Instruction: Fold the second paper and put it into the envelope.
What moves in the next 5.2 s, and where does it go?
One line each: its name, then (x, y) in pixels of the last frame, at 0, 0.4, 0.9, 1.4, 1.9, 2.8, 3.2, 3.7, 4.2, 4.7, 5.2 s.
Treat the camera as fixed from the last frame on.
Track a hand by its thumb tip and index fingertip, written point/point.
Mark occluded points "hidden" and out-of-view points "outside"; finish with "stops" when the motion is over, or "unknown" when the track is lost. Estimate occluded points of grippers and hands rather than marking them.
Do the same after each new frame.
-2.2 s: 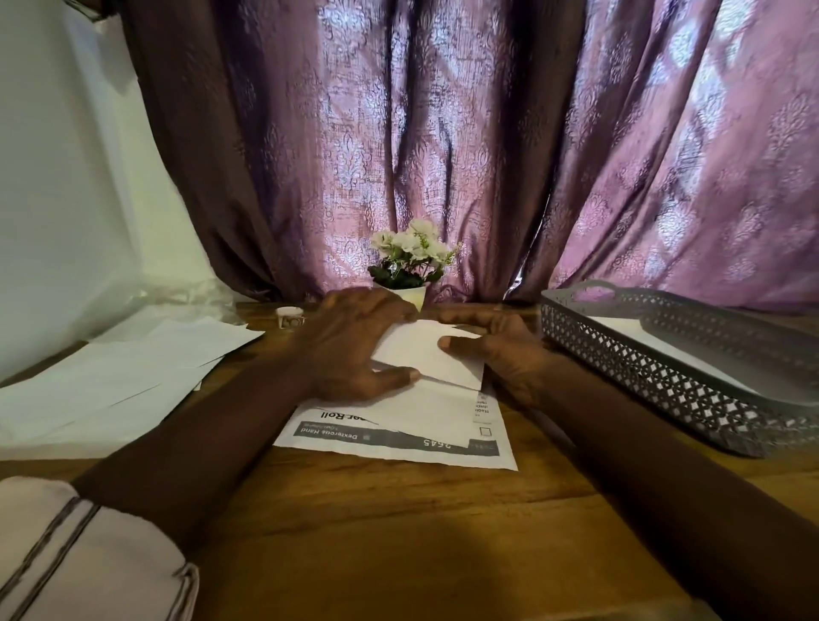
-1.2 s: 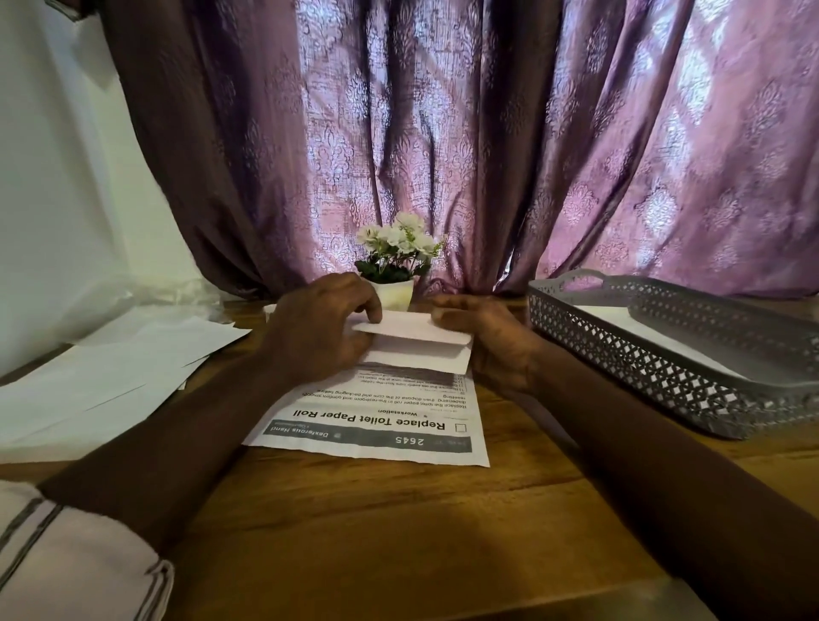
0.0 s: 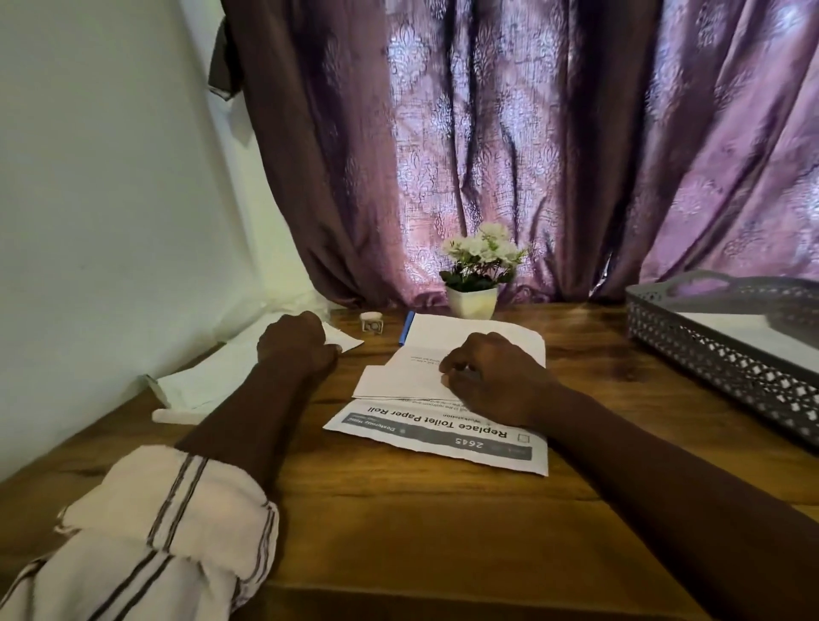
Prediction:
folded white paper: (422, 383) (419, 384) (429, 384) (429, 384) (429, 384) (429, 384) (429, 384) (421, 371) (421, 370) (354, 330) (373, 344)
white envelope: (246, 359) (249, 348) (445, 317) (467, 307) (490, 337) (527, 371) (521, 371) (538, 353) (532, 344) (536, 352) (534, 352)
left hand: (344, 348)/(317, 337) (331, 320)/(318, 311) (475, 329)/(471, 315) (463, 322)/(450, 293) (427, 325)/(423, 303) (459, 364)/(458, 294) (457, 360)/(464, 296) (447, 336)/(428, 362) (468, 375)/(433, 362) (380, 308)/(377, 314) (399, 317)/(389, 323)
right hand: (445, 372)/(441, 370) (443, 369)/(441, 364) (505, 325)/(493, 309) (535, 299)/(536, 284) (578, 299)/(615, 258) (441, 400)/(450, 296) (437, 402)/(450, 301) (473, 368)/(488, 284) (479, 348)/(504, 277) (463, 375)/(483, 285) (449, 381)/(461, 287)

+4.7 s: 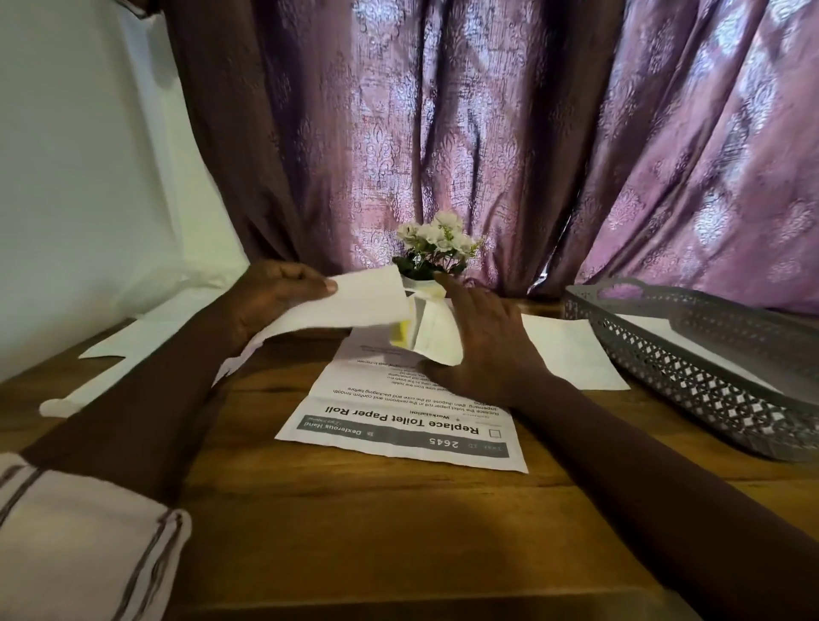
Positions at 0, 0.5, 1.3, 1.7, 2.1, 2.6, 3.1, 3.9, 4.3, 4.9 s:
folded white paper: (330, 311) (353, 328) (368, 328) (395, 334) hidden hidden hidden hidden hidden hidden
white envelope: (512, 343) (512, 342) (519, 347) (518, 346) (516, 351) (497, 336) (502, 341) (475, 367) (479, 374) (476, 332)
left hand: (336, 290)/(332, 296) (357, 301)/(346, 306) (325, 307)/(351, 301) (391, 310)/(382, 277) (436, 326)/(405, 280) (419, 310)/(403, 265) (430, 323)/(407, 273) (374, 337)/(367, 324) (380, 359)/(389, 355) (373, 320)/(369, 296)
right hand: (421, 364)/(444, 274) (408, 370)/(424, 274) (415, 359)/(437, 272) (406, 367)/(431, 265) (404, 362)/(440, 254) (420, 366)/(450, 255) (413, 367)/(443, 258) (400, 375)/(402, 323) (409, 359)/(407, 334) (428, 320)/(424, 262)

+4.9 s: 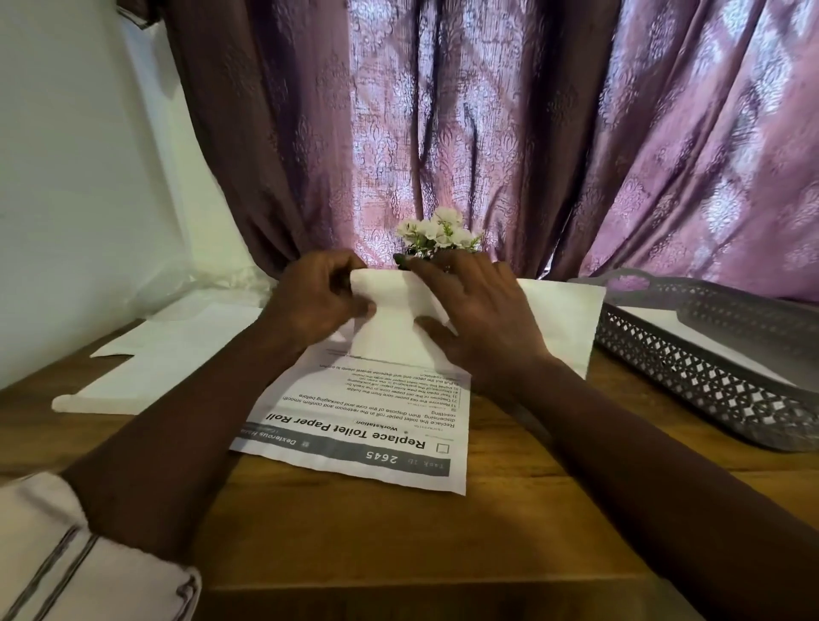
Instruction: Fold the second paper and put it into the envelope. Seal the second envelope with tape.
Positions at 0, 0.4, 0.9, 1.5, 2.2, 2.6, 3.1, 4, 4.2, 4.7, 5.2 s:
white envelope: (471, 325) (403, 350) (414, 354) (408, 353) (391, 353) (395, 353) (418, 357) (418, 357) (418, 357) (437, 358) (440, 359)
small roll of stamps: (319, 302) (319, 302) (319, 302) (319, 302) (319, 302) (319, 296) (438, 300) (338, 292) (333, 304) stops
small postage stamp: hidden hidden hidden hidden hidden hidden hidden (455, 314) (457, 318) (488, 331) (483, 341)
left hand: (370, 316)/(365, 292) (326, 340)/(331, 345) (403, 354)/(408, 334) (408, 355)/(380, 326) (345, 313)/(341, 298) (328, 302)/(315, 301) (441, 311)/(420, 313) (336, 302)/(330, 297) (332, 310)/(322, 301) (447, 343)/(436, 341) (446, 345)/(439, 345)
right hand: (424, 315)/(419, 258) (407, 363)/(391, 356) (411, 358)/(422, 336) (417, 362)/(399, 342) (408, 356)/(391, 349) (408, 347)/(395, 345) (444, 312)/(446, 291) (463, 316)/(461, 311) (461, 317)/(460, 311) (494, 328)/(484, 323) (488, 340)/(483, 337)

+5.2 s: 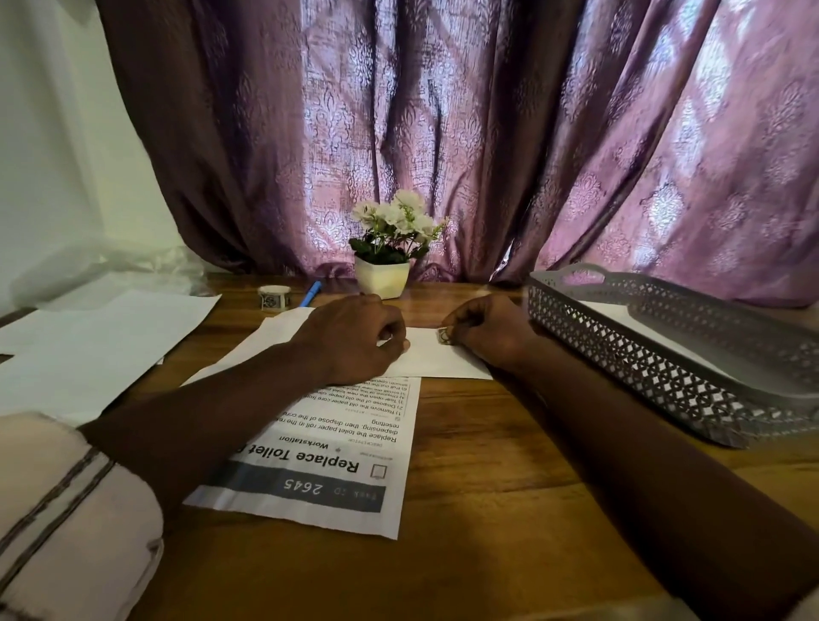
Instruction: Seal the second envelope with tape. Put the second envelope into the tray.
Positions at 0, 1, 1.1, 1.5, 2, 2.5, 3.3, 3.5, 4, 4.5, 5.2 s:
white envelope: (399, 355) (399, 354) (397, 354) (399, 354) (399, 354) (400, 354) (402, 355) (402, 356) (405, 358) (424, 343) (641, 232)
left hand: (408, 341)/(399, 340) (408, 340)/(399, 339) (407, 339)/(399, 337) (410, 341)/(400, 339) (409, 342)/(401, 339) (408, 342)/(398, 337) (407, 342)/(397, 336) (408, 342)/(398, 337) (415, 341)/(397, 340) (426, 314)/(416, 286) (484, 373)/(474, 366)
right hand: (451, 335)/(445, 331) (446, 330)/(446, 332) (442, 330)/(446, 331) (437, 334)/(445, 337) (461, 319)/(452, 318) (439, 339)/(448, 330) (415, 350)/(445, 321) (413, 352)/(430, 322) (420, 331)/(442, 293) (436, 310)/(450, 303) (699, 211)/(738, 224)

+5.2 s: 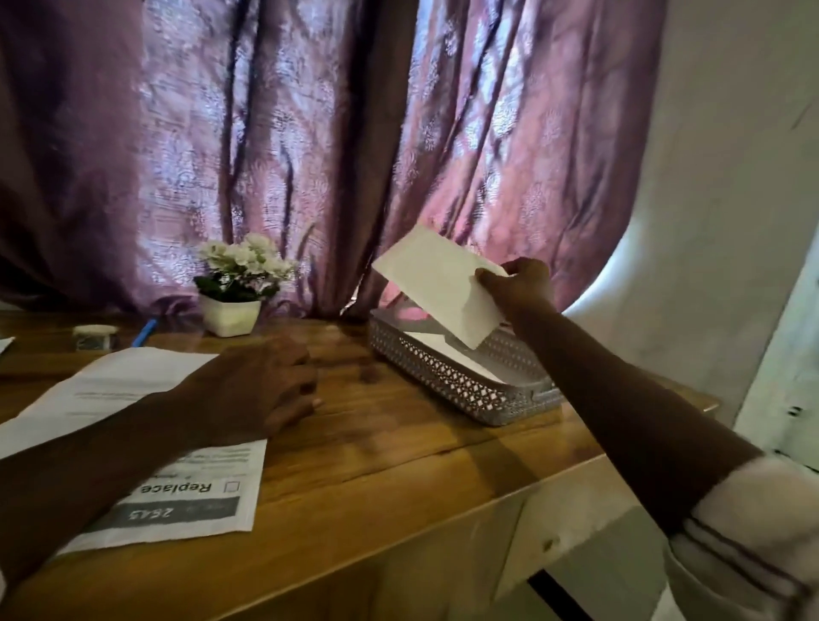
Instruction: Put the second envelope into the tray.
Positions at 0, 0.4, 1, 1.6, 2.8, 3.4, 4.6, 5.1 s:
white envelope: (442, 282) (455, 353) stops
printed sheet headed Replace Toilet Paper Roll: (141, 435) (141, 435) (141, 435) (161, 402) (222, 403) (227, 394) (217, 436) (221, 373)
left hand: (330, 395)/(322, 390) (320, 401)/(314, 395) (302, 372)/(293, 372) (191, 362)/(162, 361) (106, 359)/(122, 330) (171, 359)/(196, 352) (148, 368)/(149, 375) (171, 306)/(170, 299)
right hand: (471, 270)/(494, 279) (482, 379)/(487, 371) (367, 328)/(369, 333) (233, 380)/(256, 368) (251, 315)/(262, 315) (301, 291)/(257, 323) (269, 348)/(266, 354) (313, 296)/(283, 335)

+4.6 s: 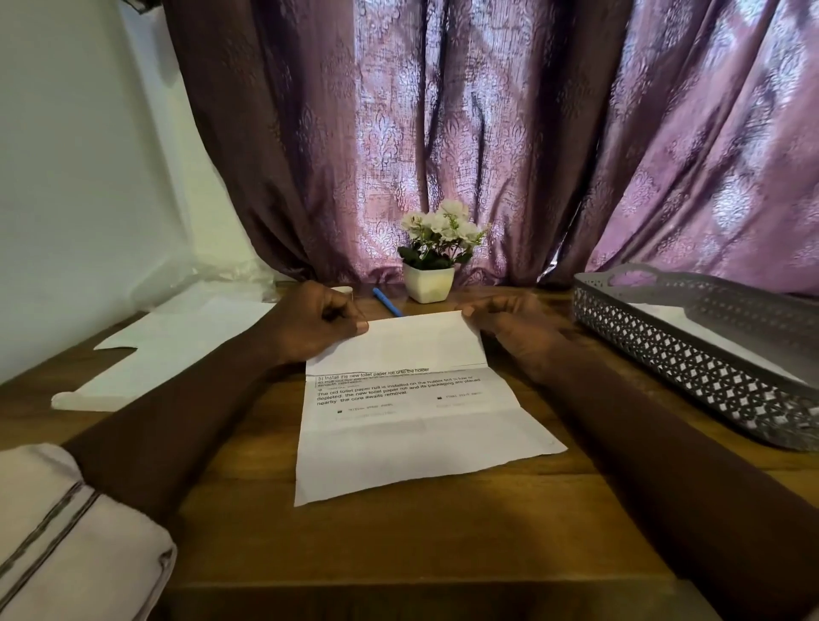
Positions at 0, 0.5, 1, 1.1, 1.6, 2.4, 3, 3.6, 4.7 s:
printed sheet headed Replace Toilet Paper Roll: (412, 397) (412, 337) (413, 372) (403, 379) (418, 368) (398, 369) (404, 351) (402, 354) (391, 368)
left hand: (363, 328)/(363, 333) (376, 273)/(375, 267) (417, 329)/(410, 311) (409, 315)/(409, 306) (393, 319)/(391, 326) (363, 327)/(366, 328) (370, 367)/(375, 357) (396, 321)/(391, 337) (392, 339)/(373, 347)
right hand: (460, 315)/(458, 321) (505, 259)/(475, 301) (452, 331)/(450, 318) (438, 327)/(437, 316) (453, 314)/(453, 313) (490, 327)/(488, 332) (436, 334)/(443, 323) (417, 319)/(425, 324) (436, 346)/(418, 343)

